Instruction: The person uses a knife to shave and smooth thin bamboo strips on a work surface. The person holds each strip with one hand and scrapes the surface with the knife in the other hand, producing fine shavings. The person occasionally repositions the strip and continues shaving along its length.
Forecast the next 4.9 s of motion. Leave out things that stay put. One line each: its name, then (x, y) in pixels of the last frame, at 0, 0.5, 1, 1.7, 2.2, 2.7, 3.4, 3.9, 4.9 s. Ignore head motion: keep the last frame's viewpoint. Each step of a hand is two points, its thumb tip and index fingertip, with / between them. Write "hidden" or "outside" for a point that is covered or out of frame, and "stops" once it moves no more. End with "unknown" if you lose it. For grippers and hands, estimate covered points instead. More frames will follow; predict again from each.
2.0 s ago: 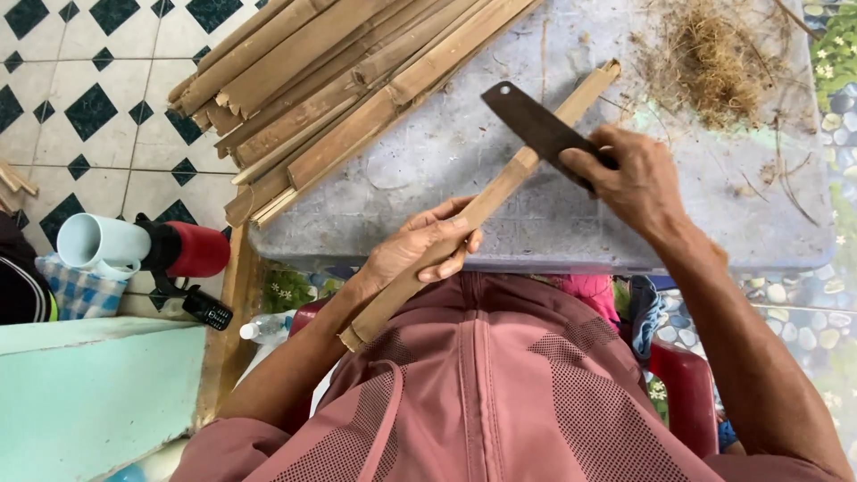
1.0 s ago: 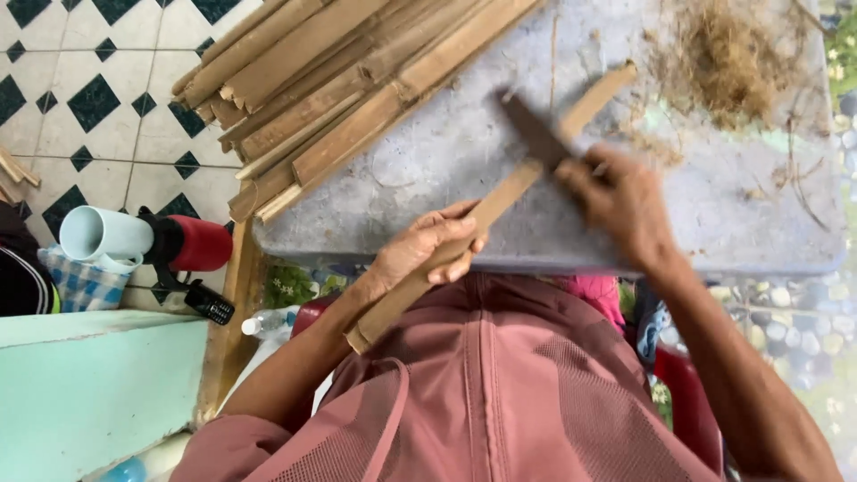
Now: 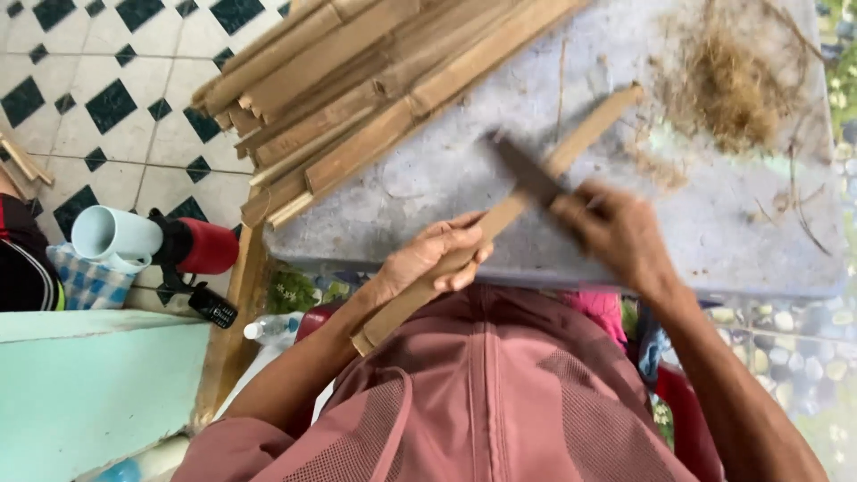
knife with orange wooden handle: (576, 217) (587, 212) (591, 207) (640, 176) (613, 195) (604, 212) (636, 188) (600, 214) (589, 204)
left hand: (479, 232)/(504, 220) (486, 244)/(502, 221) stops
right hand: (553, 206)/(568, 215) (557, 208)/(570, 217) (560, 206)/(571, 214) (605, 166)/(622, 169) (584, 191)/(597, 190) (575, 204)/(586, 204) (597, 184)/(614, 185) (571, 203)/(582, 205) (562, 203)/(575, 202)

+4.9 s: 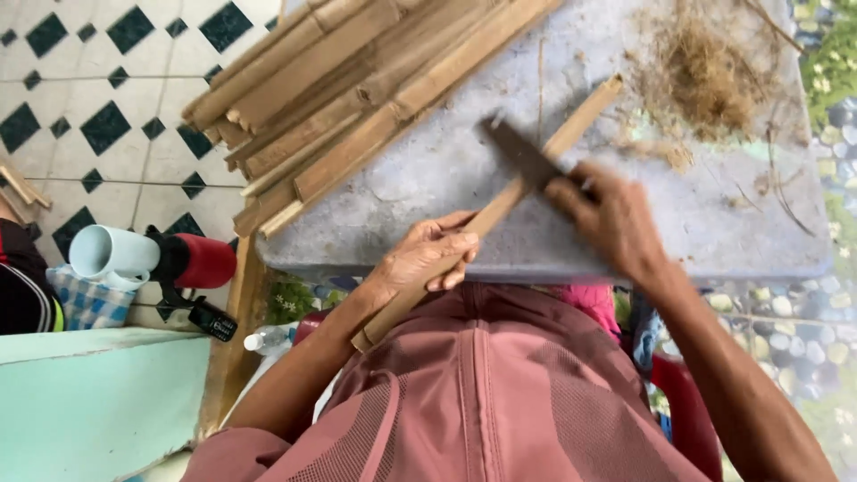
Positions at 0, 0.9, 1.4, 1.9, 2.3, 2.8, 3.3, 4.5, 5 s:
thin bamboo strip: (490, 214) (491, 213) (490, 212) (481, 229) (487, 235) (489, 233) (487, 233) (483, 227) (482, 225)
knife with orange wooden handle: (573, 195) (590, 189) (592, 177) (550, 211) (549, 214) (560, 197) (560, 192) (544, 204) (541, 208)
left hand: (477, 239)/(489, 220) (474, 234)/(488, 220) (470, 232)/(493, 219) (463, 244)/(490, 232) (475, 245)/(497, 241) (476, 246)/(496, 244) (474, 240)/(487, 256) (470, 240)/(488, 245) (472, 224)/(475, 258)
right hand: (546, 196)/(559, 195) (553, 188)/(565, 190) (565, 185)/(581, 176) (557, 233)/(557, 219) (561, 232)/(553, 224) (564, 219)/(553, 199) (570, 215)/(559, 201) (562, 224)/(554, 211) (555, 218)/(549, 211)

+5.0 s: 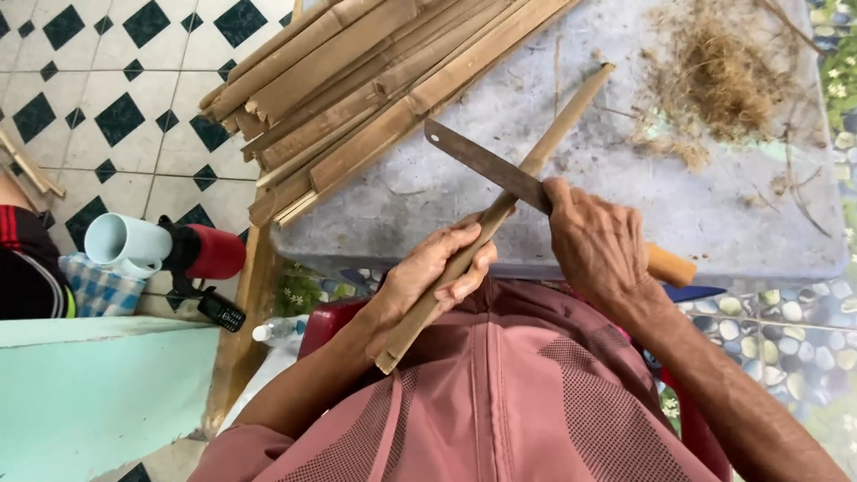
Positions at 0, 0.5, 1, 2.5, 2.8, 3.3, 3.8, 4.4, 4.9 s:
knife with orange wooden handle: (552, 201) (551, 211) (556, 215) (556, 199) (558, 197) (569, 190) (553, 199) (542, 212) (557, 199)
left hand: (485, 214)/(488, 247) (486, 232)/(502, 237) (487, 238)/(507, 224) (489, 238)/(505, 214) (492, 241)/(509, 219) (494, 241)/(507, 213) (493, 242)/(507, 215) (492, 238)/(498, 213) (492, 238)/(500, 209)
right hand: (565, 211)/(560, 204) (564, 221)/(562, 219) (567, 222)/(565, 219) (567, 230)/(561, 216) (564, 225)/(562, 210) (570, 218)/(568, 205) (564, 222)/(559, 213) (555, 231)/(547, 223) (564, 210)/(558, 206)

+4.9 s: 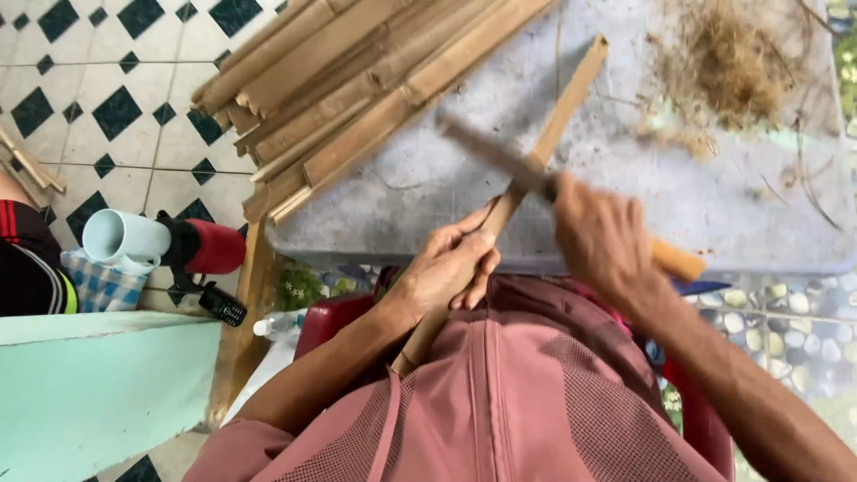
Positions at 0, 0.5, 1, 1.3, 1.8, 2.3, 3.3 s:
knife with orange wooden handle: (562, 191) (547, 200) (560, 195) (552, 199) stops
left hand: (493, 234)/(502, 203) (492, 230)/(509, 212) (488, 231)/(505, 209) (484, 228)/(504, 207) (479, 219)/(501, 235) (473, 218)/(485, 234) (472, 222)/(488, 210)
right hand: (569, 204)/(563, 199) (562, 218)/(553, 206) (565, 210)/(561, 204) (567, 200)/(564, 194) (574, 180)/(566, 171) (561, 203)/(557, 194) (554, 178)/(559, 196)

